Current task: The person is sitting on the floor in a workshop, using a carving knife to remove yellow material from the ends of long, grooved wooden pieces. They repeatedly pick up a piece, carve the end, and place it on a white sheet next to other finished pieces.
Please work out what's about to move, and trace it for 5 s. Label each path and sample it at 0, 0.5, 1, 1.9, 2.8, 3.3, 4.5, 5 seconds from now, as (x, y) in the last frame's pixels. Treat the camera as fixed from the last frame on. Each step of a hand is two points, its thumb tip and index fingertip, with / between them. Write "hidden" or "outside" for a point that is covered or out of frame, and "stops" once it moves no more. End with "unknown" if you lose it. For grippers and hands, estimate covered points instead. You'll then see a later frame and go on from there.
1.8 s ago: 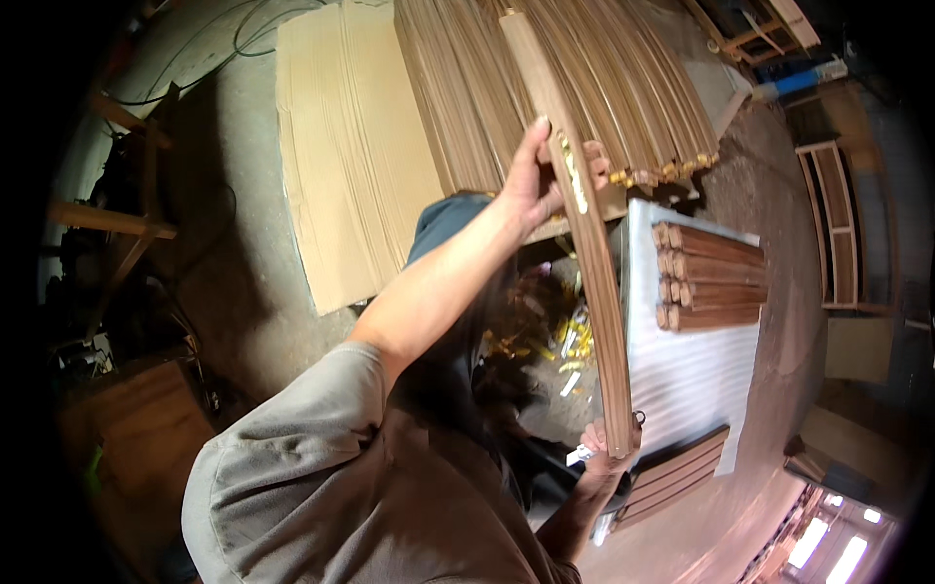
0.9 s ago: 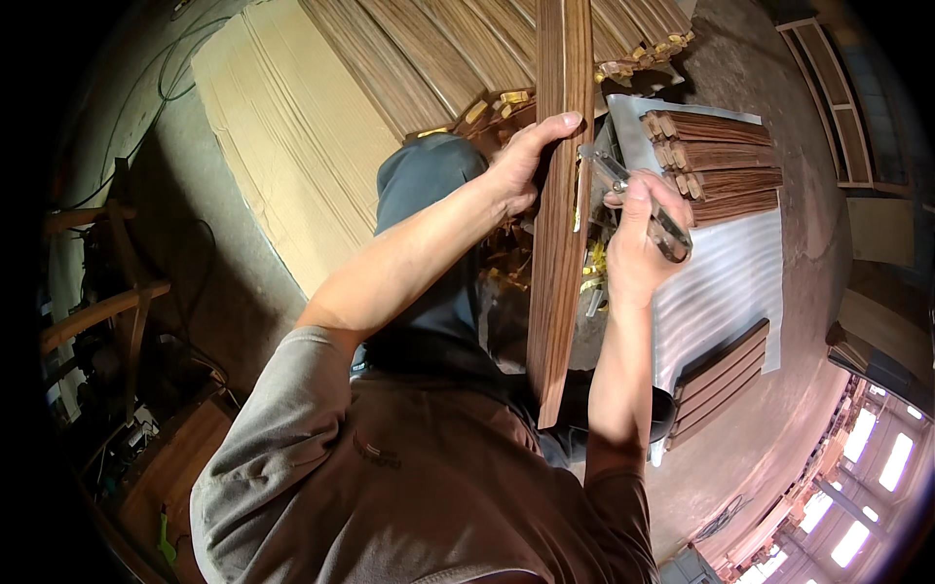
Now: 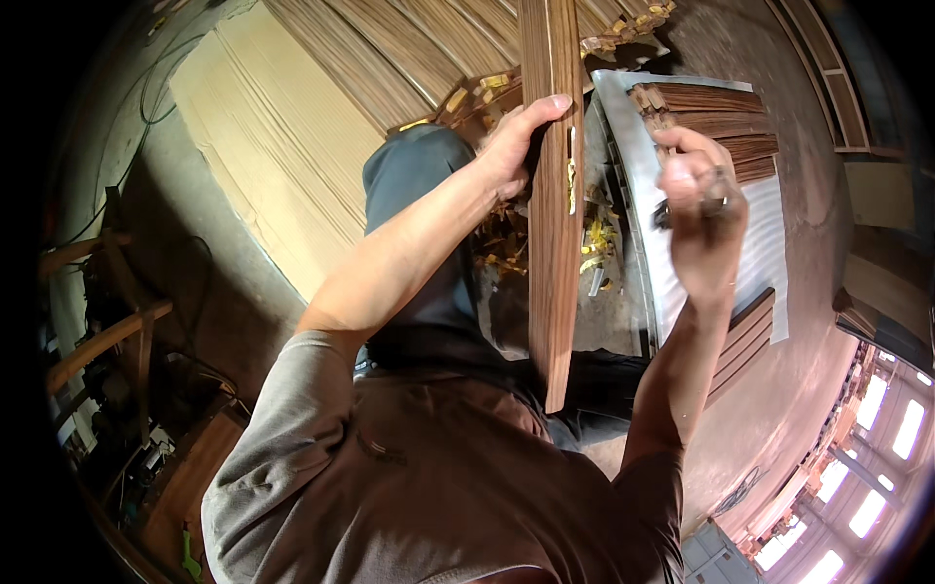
long grooved wooden piece: (554, 182) (553, 179) (548, 178) (886, 155) (486, 60) (467, 53) (436, 47) (420, 51)
metal utility knife: (698, 201) (585, 185) (722, 296) (810, 390) (639, 217) (593, 216) (597, 200) (588, 208)
yellow tape strip: (573, 187) (574, 194) (655, 224) (668, 267) stops
left hand: (564, 98)/(576, 117) (563, 98)/(577, 113) (551, 96)/(562, 114) (878, 233)/(889, 103) (481, 78)/(534, 61) (461, 69)/(437, 35) (429, 57)/(498, 67) (391, 70)/(491, 78)
right hand: (663, 157)/(655, 156) (582, 184)/(582, 166) (688, 262)/(693, 261) (840, 368)/(833, 341) (617, 203)/(607, 185) (590, 171)/(583, 158) (547, 191)/(547, 189) (540, 197)/(546, 183)

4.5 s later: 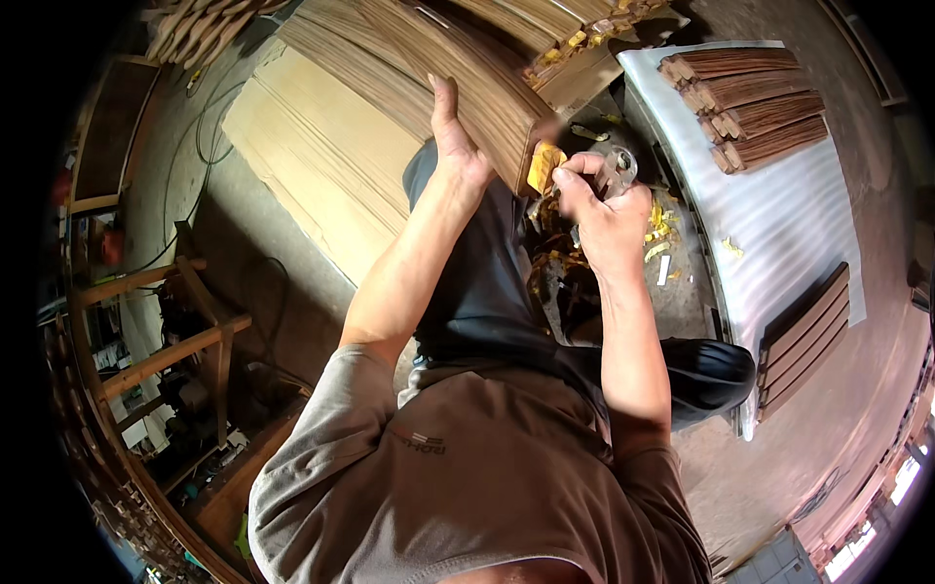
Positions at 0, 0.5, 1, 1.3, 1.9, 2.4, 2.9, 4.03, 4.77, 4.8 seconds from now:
long grooved wooden piece: (438, 61) (427, 67) (444, 74) (426, 82) (462, 70) stops
metal utility knife: (614, 172) (606, 182) (566, 210) (637, 197) (646, 221) (598, 261) (600, 209) (560, 244) (552, 236) (553, 236)
left hand: (429, 72)/(505, 66) (405, 89)/(500, 78) (429, 79)/(493, 83) (415, 83)/(477, 73) (483, 76)/(510, 70) (484, 83)/(514, 73) (472, 79)/(510, 73) stops
right hand: (562, 171)/(562, 169) (556, 178)/(559, 164) (566, 186)/(563, 164) (628, 159)/(608, 149) (658, 224)/(661, 204) (590, 255)/(594, 238) (585, 198)/(592, 179) (563, 243)/(542, 224) (555, 239)/(537, 211) (555, 238)/(537, 210)

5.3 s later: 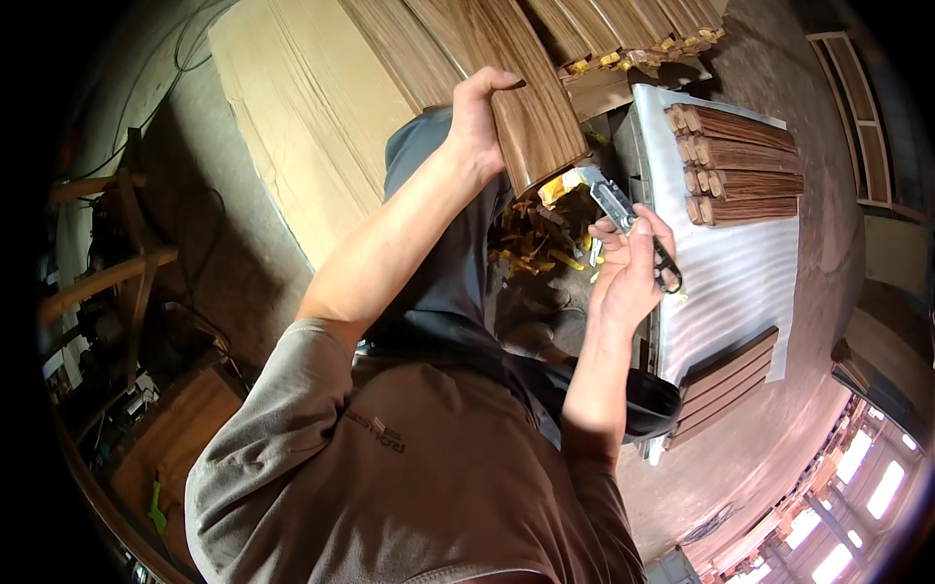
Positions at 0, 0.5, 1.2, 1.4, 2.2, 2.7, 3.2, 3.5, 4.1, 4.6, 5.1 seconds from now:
metal utility knife: (631, 226) (641, 218) (621, 194) (599, 235) (683, 313) (620, 231) (588, 212) (624, 229) (616, 203) (585, 221) (600, 266)
right hand: (644, 222)/(639, 207) (600, 185)/(618, 199) (591, 185)/(592, 205) (566, 221)/(564, 227) (700, 284)/(685, 289) (620, 228)/(631, 229) (562, 196)/(576, 201) (599, 209)/(603, 217) (582, 184)/(588, 171) (554, 222)/(549, 218) (584, 257)/(586, 252)

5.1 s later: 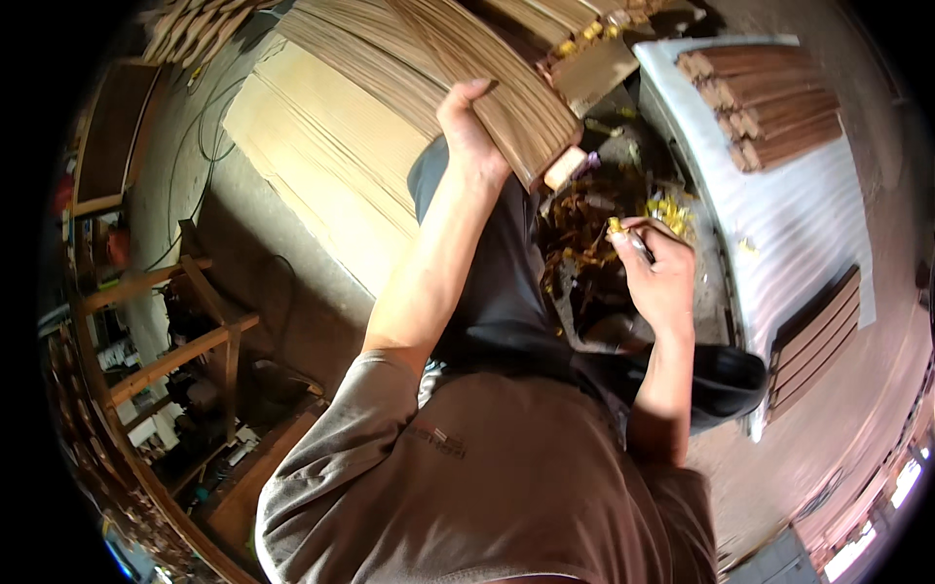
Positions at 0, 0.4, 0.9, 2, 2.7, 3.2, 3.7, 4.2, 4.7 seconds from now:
long grooved wooden piece: (470, 61) (444, 48) (457, 37) (524, 38) (560, 46) (803, 142) (818, 160) (800, 144) (800, 144)
metal utility knife: (640, 245) (644, 216) (602, 141) (593, 131) (586, 110) (766, 204) (789, 199) (776, 207) (680, 259)
yellow tape strip: (747, 244) (747, 244) (747, 244) (747, 244) (747, 244) (747, 244) (747, 244) (747, 244) (668, 256)
left hand: (482, 81)/(528, 63) (499, 83)/(534, 70) (571, 92)/(497, 77) (556, 108)/(518, 72) (527, 101)/(538, 98) (575, 219)/(587, 180) (582, 221)/(595, 184) (587, 218)/(601, 182) (612, 200)/(623, 161)
right hand: (621, 240)/(621, 235) (634, 214)/(639, 200) (566, 160)/(573, 133) (562, 147)/(569, 136) (548, 129)/(559, 123) (742, 183)/(768, 181) (781, 176)/(790, 176) (764, 203)/(767, 214) (679, 271)/(683, 236)

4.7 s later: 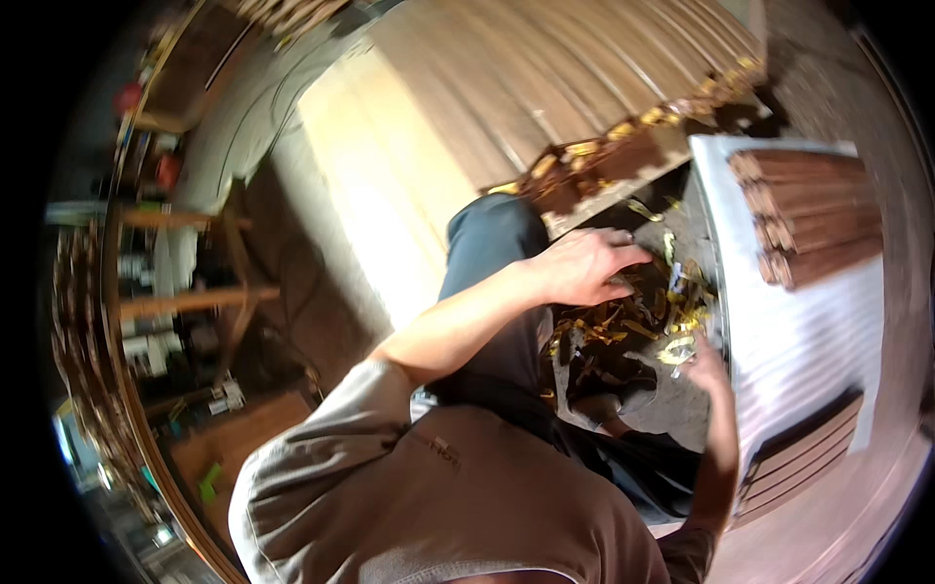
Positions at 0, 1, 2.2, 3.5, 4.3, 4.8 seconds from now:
long grooved wooden piece: (431, 109) (446, 99) (494, 100) (599, 149) (576, 138) (569, 147)
metal utility knife: (687, 355) (677, 349) (711, 329) (679, 296) (689, 351) (626, 335)
left hand: (624, 293)/(645, 258) (499, 178)/(497, 188) (530, 164)/(532, 146) (635, 187)/(644, 193) (598, 166)/(625, 178) (559, 148)/(621, 171)
right hand: (682, 366)/(696, 334) (666, 353)/(668, 354) (695, 319)/(698, 320) (649, 278)/(656, 280) (736, 331)/(694, 317) (589, 302)/(605, 300)

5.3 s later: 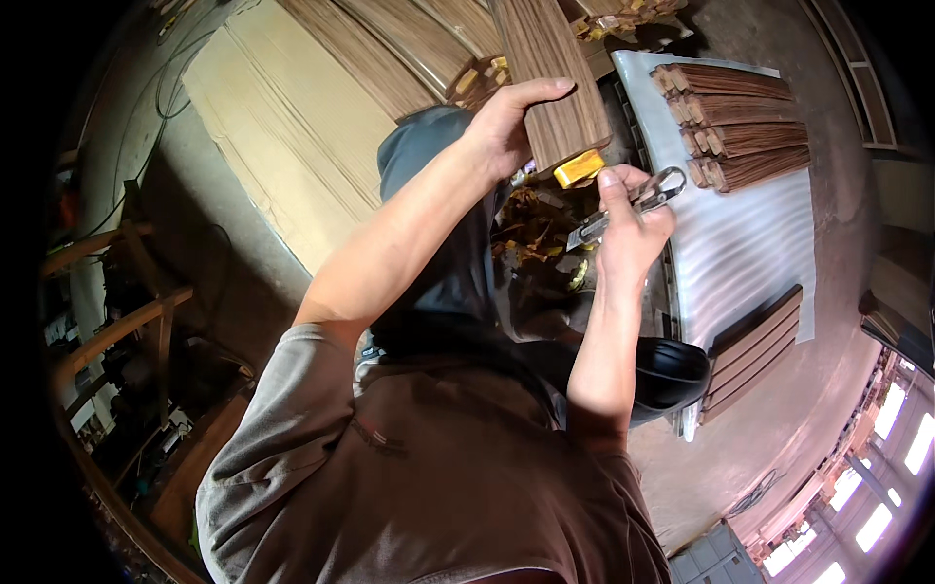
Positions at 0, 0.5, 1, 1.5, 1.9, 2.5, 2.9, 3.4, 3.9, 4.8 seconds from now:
long grooved wooden piece: (538, 51) (537, 50) (516, 38) (493, 44) (476, 48) (490, 70) (484, 48) (482, 48) (496, 40) (509, 49)
metal utility knife: (625, 209) (619, 226) (630, 293) (651, 222) (603, 216) (606, 262) (627, 279) (525, 222) (603, 200) (589, 198)
left hand: (566, 88)/(577, 90) (558, 83)/(574, 85) (512, 51)/(570, 61) (461, 44)/(534, 64) (496, 64)/(521, 78) (521, 79)/(544, 82) (522, 62)/(530, 62) (511, 63)/(526, 70) (440, 36)/(542, 40) (488, 47)/(555, 42)
right hand: (607, 173)/(608, 172) (573, 208)/(576, 205) (585, 279)/(592, 277) (680, 217)/(664, 209) (617, 201)/(611, 191) (608, 242)/(607, 234) (611, 223)/(622, 222) (553, 181)/(552, 171) (603, 170)/(609, 169) (602, 180)/(604, 173)

